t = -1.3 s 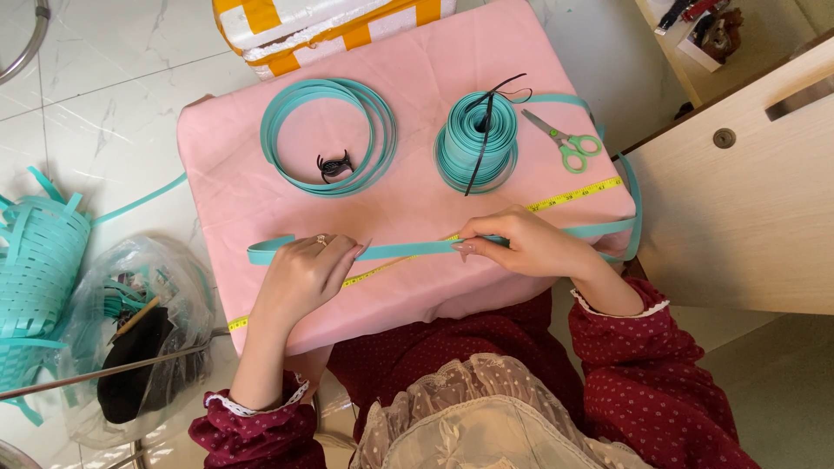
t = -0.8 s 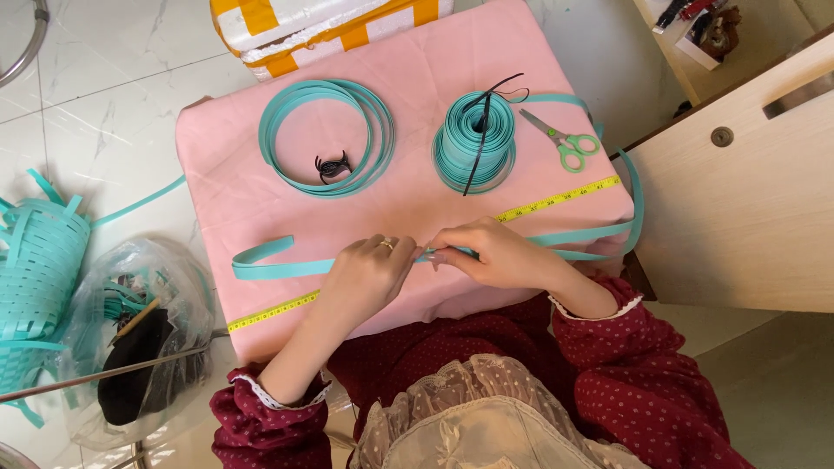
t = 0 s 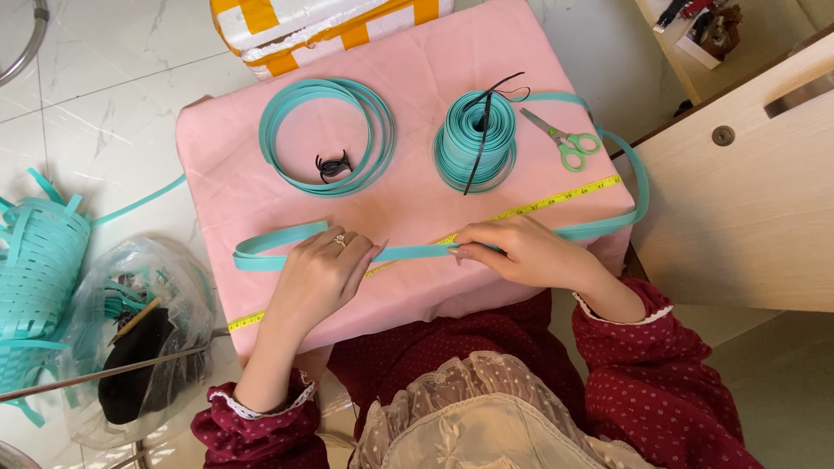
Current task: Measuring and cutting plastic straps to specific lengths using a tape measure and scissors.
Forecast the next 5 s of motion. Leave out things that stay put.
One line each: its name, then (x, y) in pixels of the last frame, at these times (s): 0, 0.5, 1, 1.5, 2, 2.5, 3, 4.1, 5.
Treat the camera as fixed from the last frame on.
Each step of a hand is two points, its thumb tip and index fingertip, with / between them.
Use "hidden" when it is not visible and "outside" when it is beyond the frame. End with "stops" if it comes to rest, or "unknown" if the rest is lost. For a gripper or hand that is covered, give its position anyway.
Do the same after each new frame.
left hand: (372, 246)/(360, 259) (371, 245)/(359, 258) (401, 255)/(385, 271) (376, 257)/(362, 271) (406, 259)/(391, 274) (357, 262)/(346, 280) (403, 253)/(394, 267) (379, 252)/(370, 269) (354, 249)/(344, 269)
right hand: (461, 250)/(457, 257) (457, 247)/(457, 258) (445, 258)/(445, 267) (459, 247)/(464, 258) (445, 261)/(447, 268) (470, 245)/(475, 254) (440, 255)/(435, 261) (444, 249)/(444, 258) (460, 240)/(462, 251)

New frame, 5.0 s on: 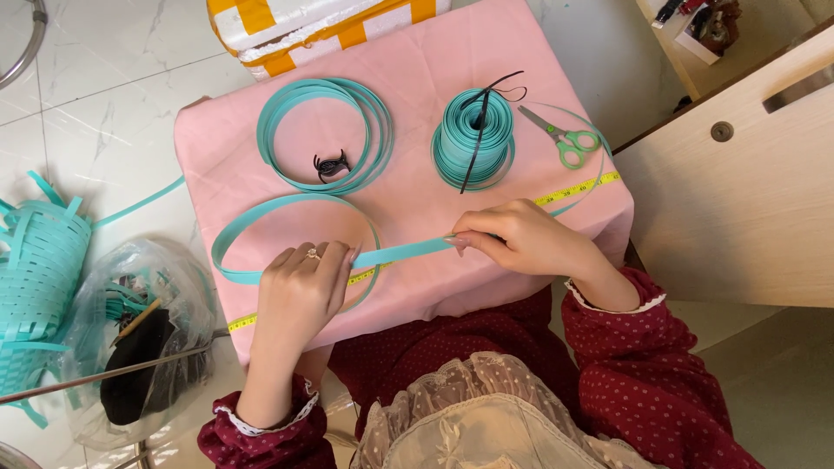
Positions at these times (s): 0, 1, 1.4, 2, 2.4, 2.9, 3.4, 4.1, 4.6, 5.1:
long loose teal plastic strap: (401, 251) (398, 256) (420, 263) (422, 260) (429, 263) (427, 259) (423, 264) (428, 262) (434, 248) (425, 241)
left hand: (350, 250)/(341, 270) (345, 255)/(335, 275) (406, 254)/(395, 268) (400, 254)/(389, 268) (415, 260)/(405, 270) (408, 255)/(401, 272) (408, 255)/(405, 276) (422, 262)/(424, 279) (413, 254)/(417, 275) (403, 249)/(414, 265)
right hand: (457, 239)/(459, 250) (457, 241)/(459, 252) (436, 255)/(433, 264) (451, 249)/(449, 257) (445, 254)/(446, 262) (449, 243)/(450, 258) (447, 253)/(440, 269) (446, 252)/(442, 270) (570, 123)/(566, 113) (589, 157)/(605, 137)

